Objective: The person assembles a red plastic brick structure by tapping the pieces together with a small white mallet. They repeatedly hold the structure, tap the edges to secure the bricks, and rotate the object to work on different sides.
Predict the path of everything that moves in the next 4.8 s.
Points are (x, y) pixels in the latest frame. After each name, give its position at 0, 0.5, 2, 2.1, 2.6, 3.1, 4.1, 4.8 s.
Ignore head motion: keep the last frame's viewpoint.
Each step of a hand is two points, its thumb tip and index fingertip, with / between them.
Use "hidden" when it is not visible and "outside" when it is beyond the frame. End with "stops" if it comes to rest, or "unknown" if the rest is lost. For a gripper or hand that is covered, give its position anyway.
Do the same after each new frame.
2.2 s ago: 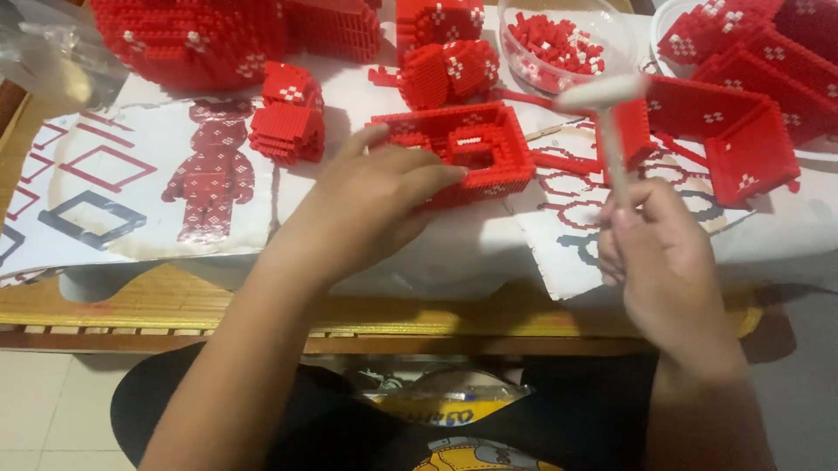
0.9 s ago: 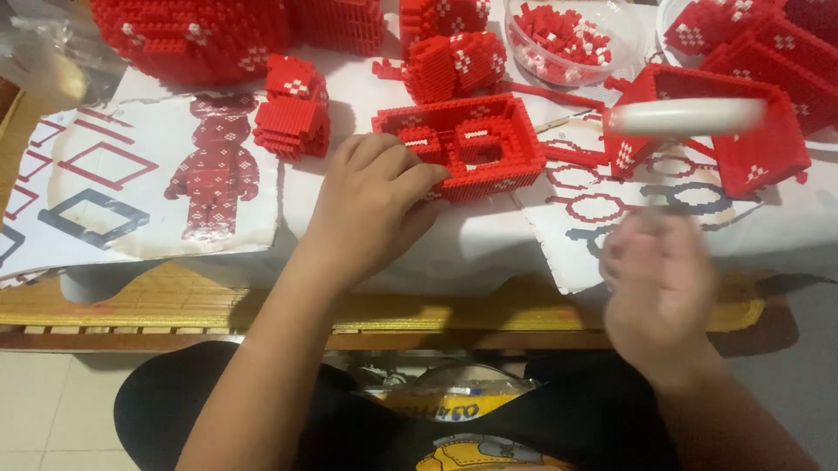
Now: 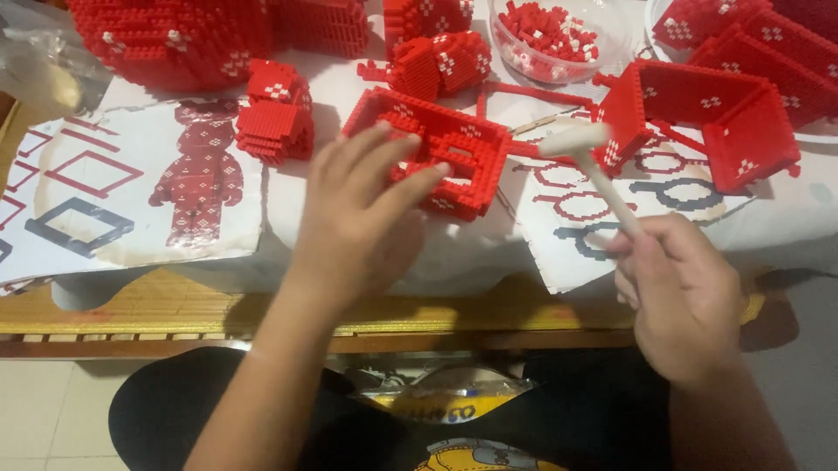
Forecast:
red rectangular brick structure: (426, 152) (426, 151) (393, 162) (387, 164) (359, 149) (352, 150) (366, 163) (379, 167)
small white mallet: (605, 187) (566, 190) (509, 124) (499, 135) (499, 172) (475, 188) (540, 111) (478, 105)
left hand: (406, 201)/(437, 169) (460, 225)/(447, 187) (436, 251)/(346, 143) (420, 240)/(337, 148) (361, 220)/(283, 138) (365, 212)/(280, 135) (356, 220)/(288, 138) (377, 216)/(286, 125)
right hand: (637, 236)/(606, 252) (602, 235)/(585, 252) (530, 180)/(503, 220) (520, 193)/(495, 236) (531, 220)/(512, 246) (506, 223)/(507, 248) (572, 153)/(553, 187) (515, 152)/(503, 145)

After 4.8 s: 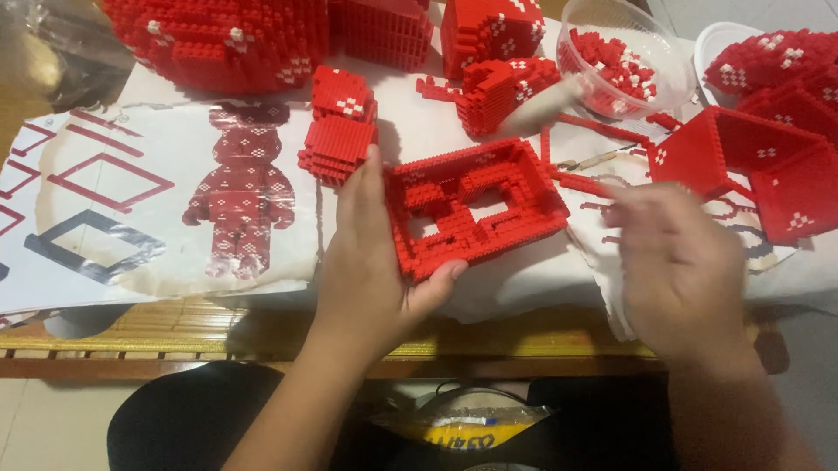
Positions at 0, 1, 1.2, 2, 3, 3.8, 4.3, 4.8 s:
small white mallet: (587, 149) (569, 161) (567, 171) (510, 191) (518, 174) (572, 156) (586, 156) (625, 174)
left hand: (463, 259)/(371, 152) (463, 261)/(374, 153) (463, 260)/(373, 152) (465, 261)/(373, 155) (463, 262)/(365, 155) (462, 262)/(369, 154) (463, 262)/(377, 154) (465, 282)/(379, 148)
right hand: (636, 206)/(605, 192) (624, 191)/(608, 203) (618, 204)/(602, 215) (554, 240)/(553, 250) (564, 222)/(557, 248) (618, 195)/(610, 239) (619, 212)/(608, 225) (600, 229)/(579, 233)

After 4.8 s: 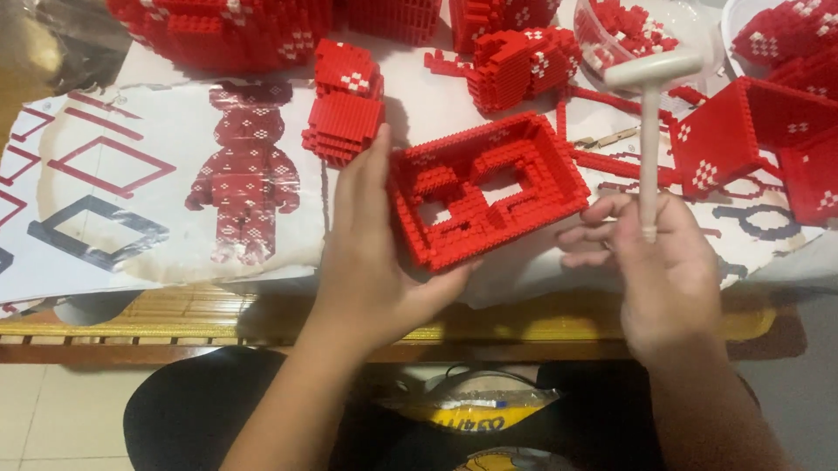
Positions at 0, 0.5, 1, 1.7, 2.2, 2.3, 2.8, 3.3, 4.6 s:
red rectangular brick structure: (487, 191) (525, 211) (567, 183) (559, 316) (480, 193) stops
small white mallet: (649, 150) (755, 158) (735, 125) (524, 142) (607, 159) (614, 160) (576, 176) (593, 139) (617, 159)
left hand: (477, 268)/(385, 127) (471, 296)/(360, 141) (539, 361)/(417, 204) (487, 405)/(475, 193) (477, 265)/(385, 150) (475, 265)/(382, 142) (476, 267)/(394, 146) (474, 265)/(389, 148) (478, 267)/(397, 149)
right hand: (621, 210)/(598, 215) (660, 274)/(680, 253) (597, 232)/(616, 152) (557, 192)/(547, 202) (667, 192)/(633, 214) (662, 204)/(648, 236) (621, 209)/(614, 218) (632, 189)/(626, 184) (658, 218)/(632, 235)

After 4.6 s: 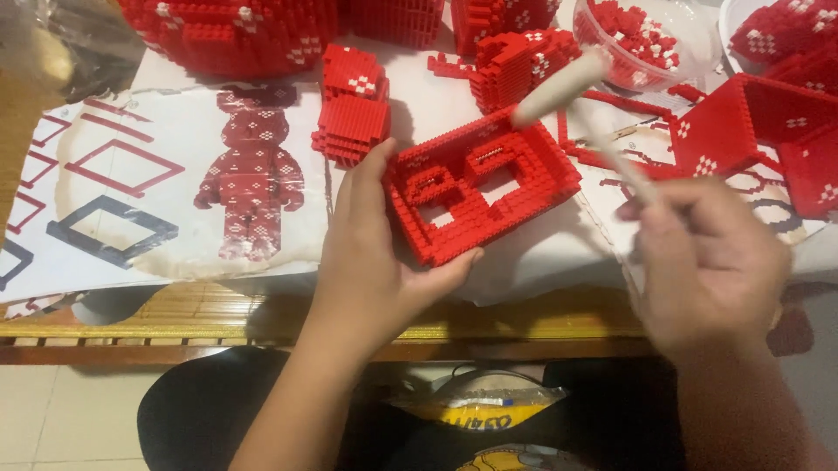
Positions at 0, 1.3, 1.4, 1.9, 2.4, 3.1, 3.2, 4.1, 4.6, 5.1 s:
red rectangular brick structure: (482, 184) (477, 185) (478, 184) (479, 183) (514, 194) (551, 214) (551, 216) (558, 322) (547, 203) (479, 155)
small white mallet: (610, 149) (485, 186) (488, 179) (563, 105) (756, 150) (754, 160) (754, 157) (817, 232) (801, 185) (676, 234)
left hand: (476, 257)/(398, 143) (474, 259)/(399, 149) (475, 258)/(395, 148) (477, 259)/(392, 146) (487, 281)/(423, 146) (445, 238)/(419, 131) (445, 241)/(417, 132) (490, 313)/(490, 234) (472, 271)/(363, 136) (620, 255)/(518, 88)
right hand: (651, 205)/(626, 223) (531, 211)/(533, 224) (543, 204)/(531, 223) (605, 163)/(568, 173) (723, 179)/(691, 202) (677, 234)/(635, 167) (677, 235)/(639, 189) (683, 307)/(712, 301) (603, 273)/(644, 222) (502, 287)/(559, 235)

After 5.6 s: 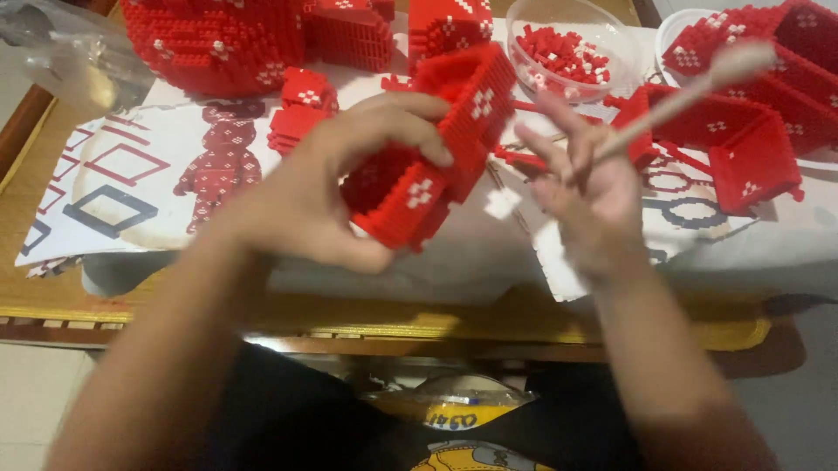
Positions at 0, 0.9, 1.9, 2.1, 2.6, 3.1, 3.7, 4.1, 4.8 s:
red rectangular brick structure: (429, 147) (422, 157) (431, 156) (430, 156) (430, 156) (429, 157) (432, 141) (458, 179) (499, 187)
small white mallet: (668, 107) (526, 104) (501, 184) (483, 195) (518, 180) (582, 133) (549, 170) hidden hidden
left hand: (405, 250)/(444, 166) (368, 180)/(398, 171) (404, 215)/(436, 115) (403, 216)/(435, 115) (404, 219)/(434, 115) (398, 211)/(432, 117) (400, 163)/(403, 122) (425, 203)/(447, 153) (447, 233)/(423, 111)
right hand: (537, 182)/(582, 180) (493, 189)/(517, 162) (549, 231)/(532, 229) (527, 229)/(517, 239) (566, 224)/(546, 228) (599, 188)/(584, 212) (545, 175)/(568, 132) (473, 214)/(482, 148) (528, 227)/(549, 149)

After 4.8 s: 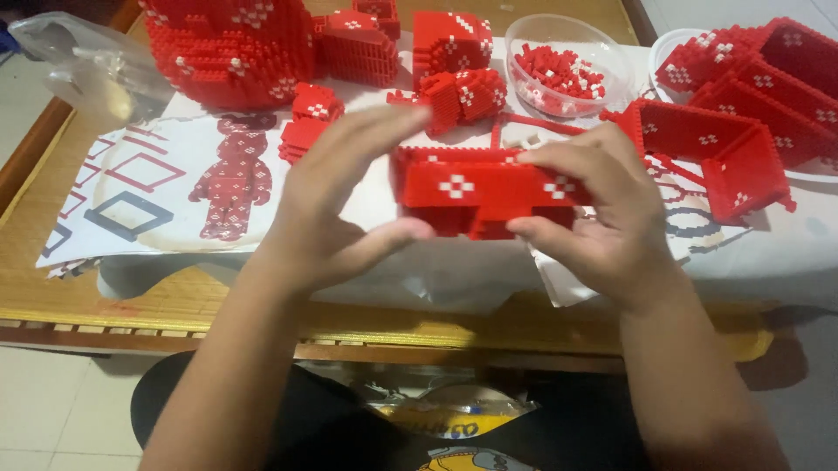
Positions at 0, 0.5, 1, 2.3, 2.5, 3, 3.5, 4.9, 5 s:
red rectangular brick structure: (491, 192) (507, 222) (509, 223) (488, 209) (483, 213) (509, 226) (495, 229) (498, 248) (509, 254)
left hand: (441, 234)/(418, 120) (457, 255)/(447, 196) (470, 245)/(459, 193) (425, 242)/(428, 177) (396, 224)/(420, 179) (414, 327)/(398, 157) (458, 285)/(438, 203) (501, 305)/(510, 221) (490, 376)/(496, 193)
right hand: (518, 230)/(537, 157) (537, 257)/(553, 184) (526, 252)/(544, 182) (542, 246)/(546, 189) (536, 249)/(540, 181) (600, 244)/(592, 182) (580, 235)/(589, 150) (519, 277)/(516, 220) (561, 262)/(553, 212)

